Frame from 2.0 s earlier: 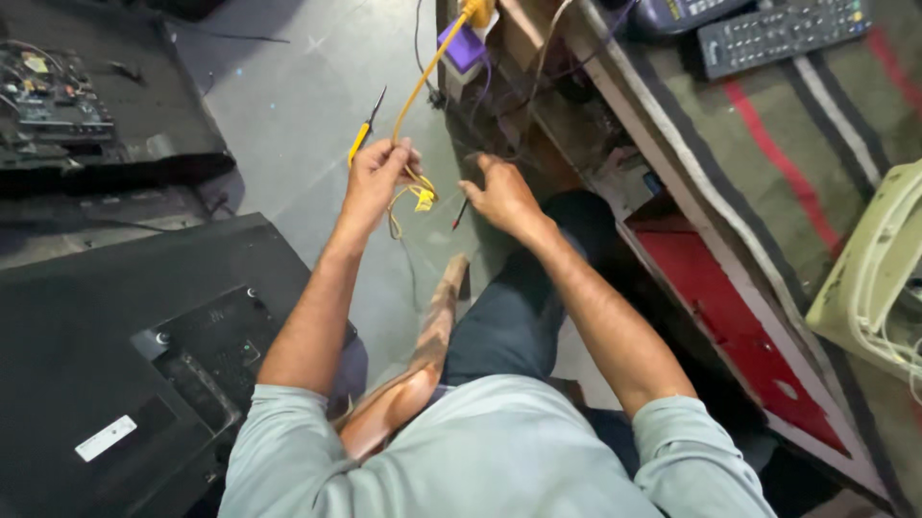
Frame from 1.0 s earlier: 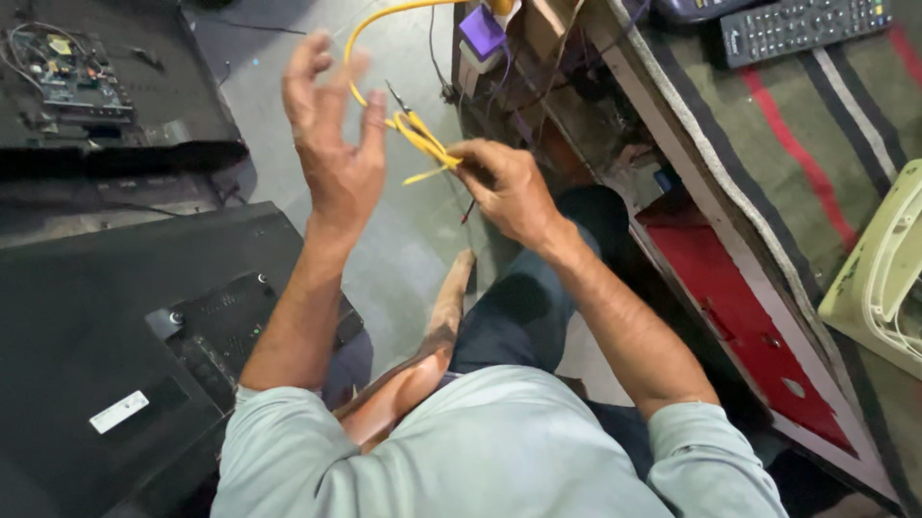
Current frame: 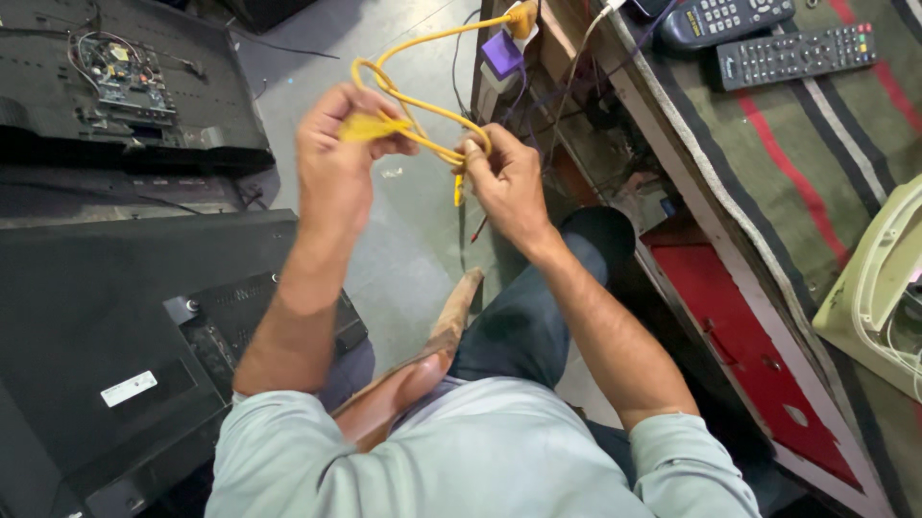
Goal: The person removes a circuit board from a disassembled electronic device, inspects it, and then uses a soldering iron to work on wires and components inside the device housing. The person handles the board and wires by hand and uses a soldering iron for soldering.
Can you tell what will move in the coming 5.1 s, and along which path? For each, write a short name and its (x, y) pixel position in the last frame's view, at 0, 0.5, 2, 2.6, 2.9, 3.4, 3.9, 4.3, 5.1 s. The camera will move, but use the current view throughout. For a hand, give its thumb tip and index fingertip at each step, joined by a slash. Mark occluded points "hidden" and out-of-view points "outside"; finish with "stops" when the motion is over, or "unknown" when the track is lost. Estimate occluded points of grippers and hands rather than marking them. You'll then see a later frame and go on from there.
yellow soldering iron with cord: (449, 155) (457, 139) (452, 150) (428, 125) (439, 145) (432, 186) (444, 198) (462, 204) (492, 201)
left hand: (373, 110)/(376, 116) (223, 60)/(221, 54) (427, 148)/(412, 150) (88, 121)/(119, 136) (167, 150)/(189, 168) (281, 116)/(295, 141) (295, 190)/(320, 196) (320, 194)/(344, 223) (456, 153)/(452, 147)
right hand: (469, 145)/(462, 152) (469, 128)/(458, 130) (461, 136)/(455, 129) (484, 151)/(468, 124) (468, 145)/(462, 144) (434, 213)/(427, 166) (431, 201)/(446, 191) (452, 206)/(440, 183) (484, 215)/(481, 185)

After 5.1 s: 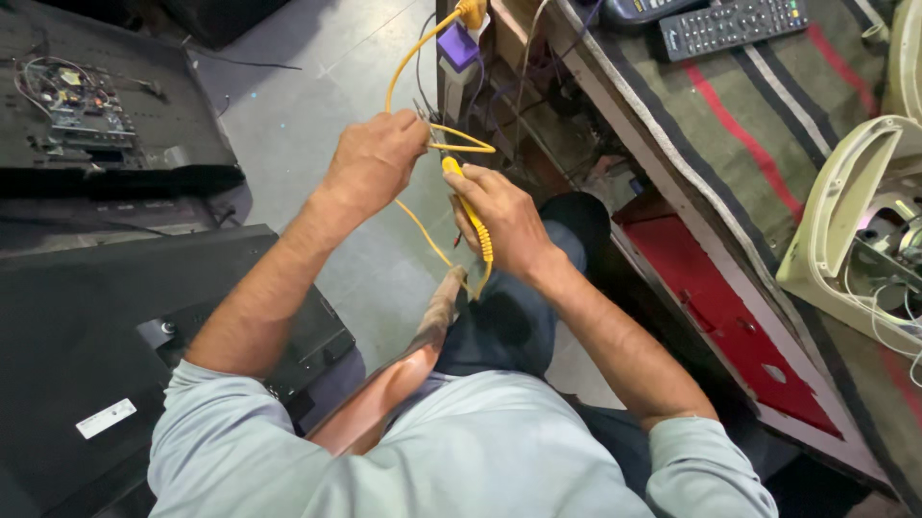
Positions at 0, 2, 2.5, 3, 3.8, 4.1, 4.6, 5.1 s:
yellow soldering iron with cord: (461, 190) (760, 138) (756, 136) (781, 144) (810, 147) (802, 131) (794, 134) (785, 135)
small red and white solder wire spool: hidden hidden hidden hidden (737, 90) (729, 96) (718, 118) (712, 128)
right hand: (455, 204)/(448, 174) (738, 126)/(768, 114) (727, 128)/(779, 103) (754, 130)/(809, 104) (797, 122)/(834, 89) (760, 97)/(828, 77) (753, 111)/(826, 83) (751, 129)/(810, 95)

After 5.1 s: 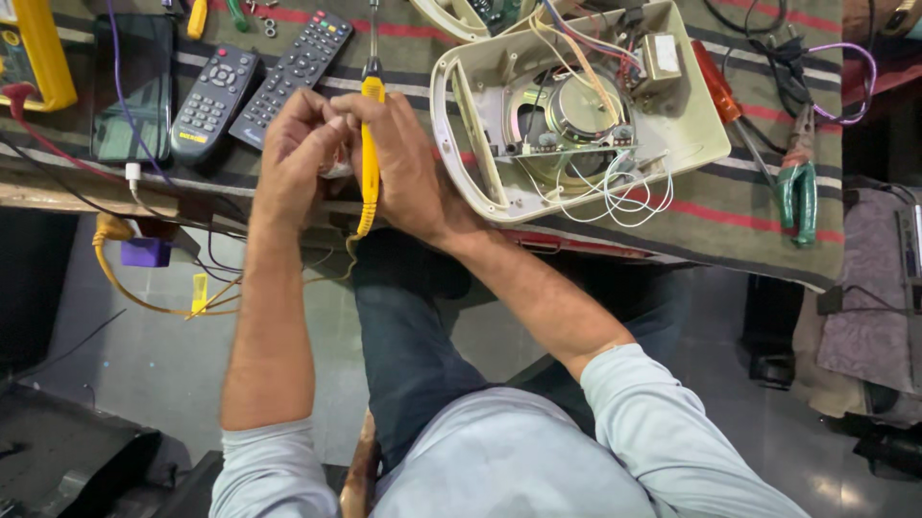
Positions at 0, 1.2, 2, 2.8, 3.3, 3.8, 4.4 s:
yellow soldering iron with cord: (372, 129) (435, 142) (352, 194) (337, 205) (342, 204) (341, 204) (349, 209)
small red and white solder wire spool: (337, 158) (172, 233) (116, 365) (136, 367) (142, 361) (145, 355) (147, 370)
left hand: (338, 123)/(330, 124) (199, 171)/(186, 160) (133, 306)/(105, 300) (152, 313)/(125, 315) (160, 306)/(133, 307) (161, 304)/(139, 302) (160, 313)/(158, 320)
right hand: (354, 141)/(341, 101) (480, 123)/(426, 128) (366, 156)/(342, 183) (342, 175)/(328, 199) (348, 173)/(336, 198) (346, 173)/(336, 197) (350, 174)/(343, 209)

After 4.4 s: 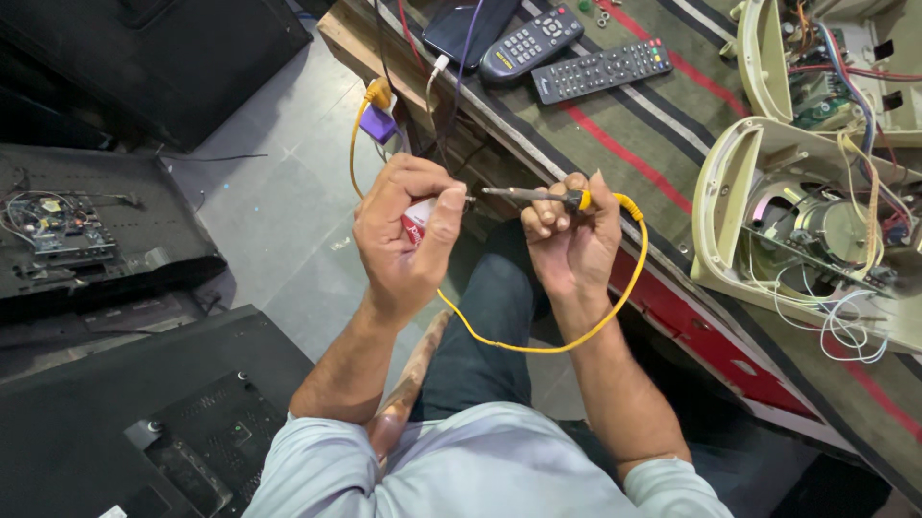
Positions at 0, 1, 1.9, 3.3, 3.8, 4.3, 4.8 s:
yellow soldering iron with cord: (582, 200) (579, 217) (627, 303) outside outside outside outside
small red and white solder wire spool: (416, 223) (407, 239) (439, 245) (752, 120) (890, 30) (888, 66) (887, 71)
left hand: (456, 189)/(448, 193) (446, 222)/(446, 231) (468, 240)/(475, 232) (804, 116)/(804, 111) outside outside outside
right hand: (604, 175)/(578, 197) (600, 194)/(578, 208) (656, 306)/(621, 296) outside outside outside outside

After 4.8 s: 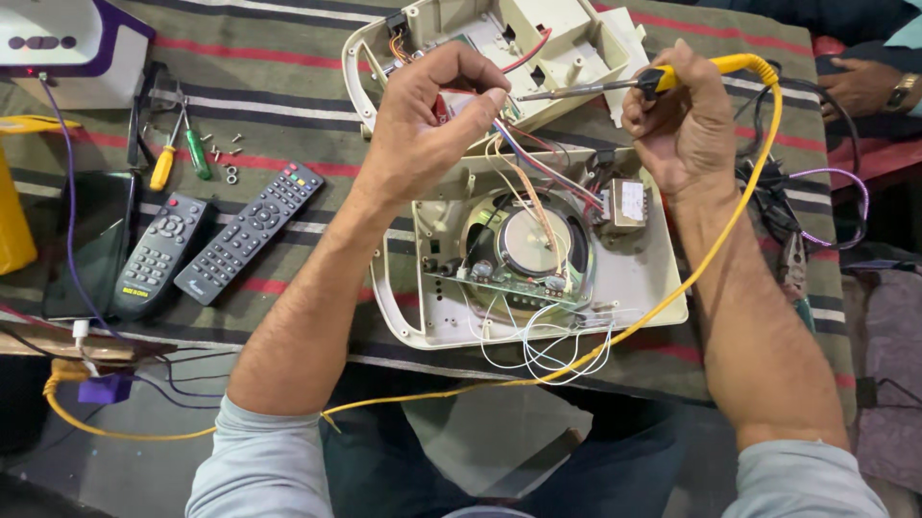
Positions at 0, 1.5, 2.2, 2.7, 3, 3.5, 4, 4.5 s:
small red and white solder wire spool: (452, 105) (454, 108) (454, 107) (460, 106) (459, 106) (465, 122) stops
left hand: (498, 101)/(496, 94) (501, 97)/(500, 94) (501, 97)/(499, 93) (506, 98)/(505, 91) (506, 98)/(504, 92) (519, 113)/(516, 102) (518, 118)/(511, 112) (517, 119)/(511, 114)
right hand: (691, 49)/(665, 70) (688, 48)/(663, 66) (689, 47)/(664, 68) (691, 43)/(664, 68) (691, 45)/(663, 67) (691, 49)/(663, 70) (694, 51)/(662, 83) (691, 62)/(667, 89)

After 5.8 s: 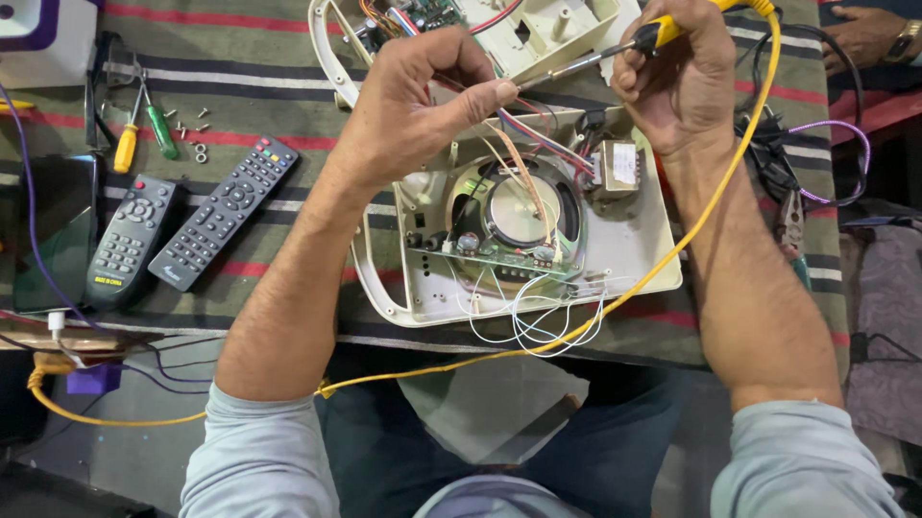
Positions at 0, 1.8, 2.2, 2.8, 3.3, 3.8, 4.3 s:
yellow soldering iron with cord: (663, 29) hidden (710, 0) (676, 25) (678, 25) (678, 30) (668, 30)
cream housing half with green circuit board: (475, 26) (475, 26) (475, 26) (450, 35) (471, 27) (478, 23) (480, 19)
left hand: (508, 94)/(489, 91) (328, 18)/(346, 42) (298, 3)/(267, 30) (357, 17)/(350, 12) outside outside outside
right hand: (681, 1)/(656, 32) (714, 10)/(683, 52) (755, 2)/(688, 24) (646, 8)/outside (633, 32)/(661, 0) (634, 39)/(651, 16) (635, 29)/(643, 15)

